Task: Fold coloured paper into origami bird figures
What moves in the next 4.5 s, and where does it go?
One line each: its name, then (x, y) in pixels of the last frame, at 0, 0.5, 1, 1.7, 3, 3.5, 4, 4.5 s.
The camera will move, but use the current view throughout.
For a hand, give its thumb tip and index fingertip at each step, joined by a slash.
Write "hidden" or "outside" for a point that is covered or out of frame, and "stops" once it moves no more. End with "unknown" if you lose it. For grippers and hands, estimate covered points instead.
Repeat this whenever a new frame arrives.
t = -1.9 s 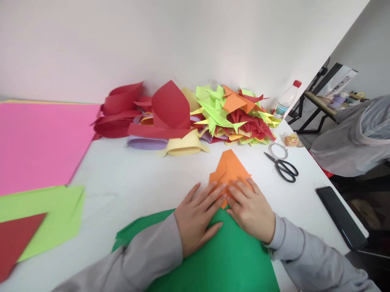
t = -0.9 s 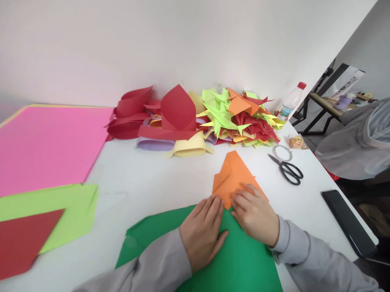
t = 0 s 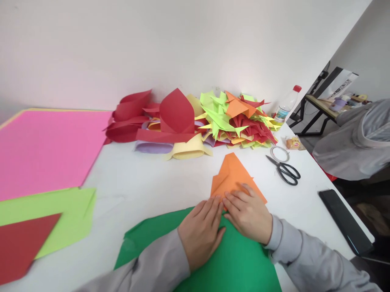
orange folded paper: (233, 181) (232, 182) (232, 182) (232, 182) (233, 180) (229, 182) (233, 180) (232, 202)
left hand: (224, 225)/(224, 206) (225, 224)/(224, 210) (223, 221)/(223, 206) (219, 228)/(227, 210) (225, 229)/(230, 206) (220, 227)/(228, 210) (222, 192)/(222, 175) (223, 189)/(227, 173)
right hand: (223, 214)/(221, 202) (228, 210)/(226, 200) (236, 201)/(235, 201) (230, 217)/(230, 201) (237, 203)/(231, 193) (232, 205)/(230, 194) (222, 210)/(226, 196) (230, 196)/(229, 191)

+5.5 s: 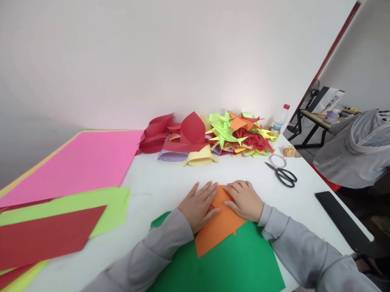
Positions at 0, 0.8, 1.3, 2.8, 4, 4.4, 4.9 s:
orange folded paper: (219, 219) (221, 220) (221, 219) (228, 219) (231, 217) stops
left hand: (217, 207)/(219, 188) (221, 205)/(222, 186) (221, 208)/(223, 185) (225, 214)/(232, 198) (231, 220)/(235, 194) stops
right hand: (223, 204)/(223, 189) (225, 201)/(224, 187) (230, 207)/(226, 192) (237, 203)/(235, 193) (237, 205)/(236, 199) (236, 205)/(234, 195) (237, 205)/(238, 202)

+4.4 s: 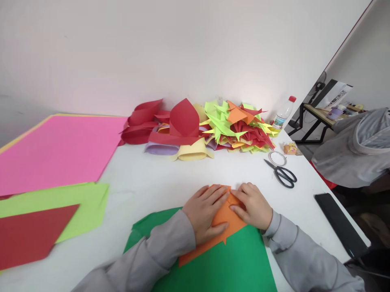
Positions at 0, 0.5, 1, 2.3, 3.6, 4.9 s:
left hand: (225, 222)/(230, 194) (224, 222)/(228, 193) (225, 222)/(228, 195) (227, 222)/(227, 192) (207, 199)/(217, 187) (207, 202)/(218, 194)
right hand: (231, 206)/(229, 195) (232, 207)/(233, 202) (232, 205)/(228, 201) (233, 190)/(228, 188) (237, 195)/(228, 188) (235, 200)/(224, 193)

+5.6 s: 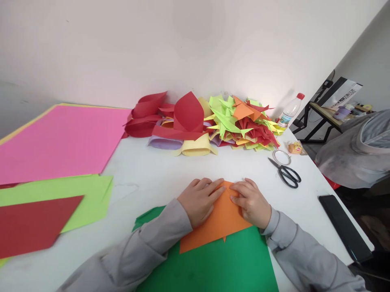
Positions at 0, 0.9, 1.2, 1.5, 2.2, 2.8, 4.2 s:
left hand: (210, 200)/(224, 188) (217, 204)/(232, 195) (211, 197)/(225, 190) (209, 190)/(222, 180) (208, 193)/(222, 186) (207, 193)/(223, 186) (219, 193)/(214, 187)
right hand: (236, 198)/(230, 202) (230, 193)/(227, 194) (234, 191)/(226, 191) (219, 197)/(220, 183) (225, 205)/(222, 201) (244, 207)/(241, 212) (236, 198)/(251, 200)

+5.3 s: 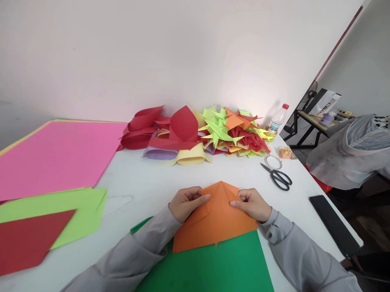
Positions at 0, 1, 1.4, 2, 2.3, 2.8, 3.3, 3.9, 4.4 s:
orange folded paper: (218, 217) (219, 209) (217, 201) (234, 184) (236, 185) (227, 200) (218, 241) (233, 254) (225, 232)
left hand: (211, 195)/(203, 204) (213, 201)/(207, 208) (210, 193)/(203, 201) (206, 189)/(202, 194) (202, 186)/(200, 180) (207, 190)/(205, 192) (213, 207)/(204, 215) (226, 215)/(213, 228) (219, 203)/(216, 204)
right hand: (229, 203)/(246, 204) (234, 198)/(239, 202) (235, 196)/(238, 179) (249, 191)/(239, 181) (253, 185)/(246, 192) (244, 186)/(235, 187) (248, 183)/(239, 186) (226, 219)/(235, 223) (232, 197)/(233, 204)

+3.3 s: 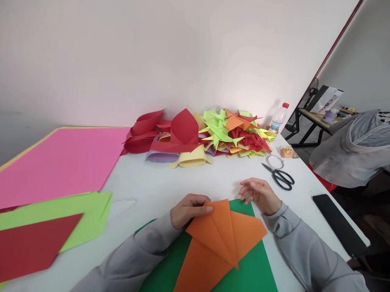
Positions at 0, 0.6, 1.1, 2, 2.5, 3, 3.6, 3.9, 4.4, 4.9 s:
orange folded paper: (221, 242) (235, 255) (227, 233) (221, 230) (222, 231) (220, 233) (222, 228) (220, 227) stops
left hand: (214, 208)/(206, 217) (228, 216)/(216, 229) (221, 204)/(218, 206) (208, 201)/(211, 199) (205, 218)/(219, 216) unknown
right hand: (249, 184)/(240, 187) (228, 220)/(237, 224) (234, 198)/(235, 205) (236, 201)/(230, 199) (237, 217)/(230, 211) (234, 222)/(230, 213) (228, 196)/(233, 203) (226, 193)/(233, 198) stops

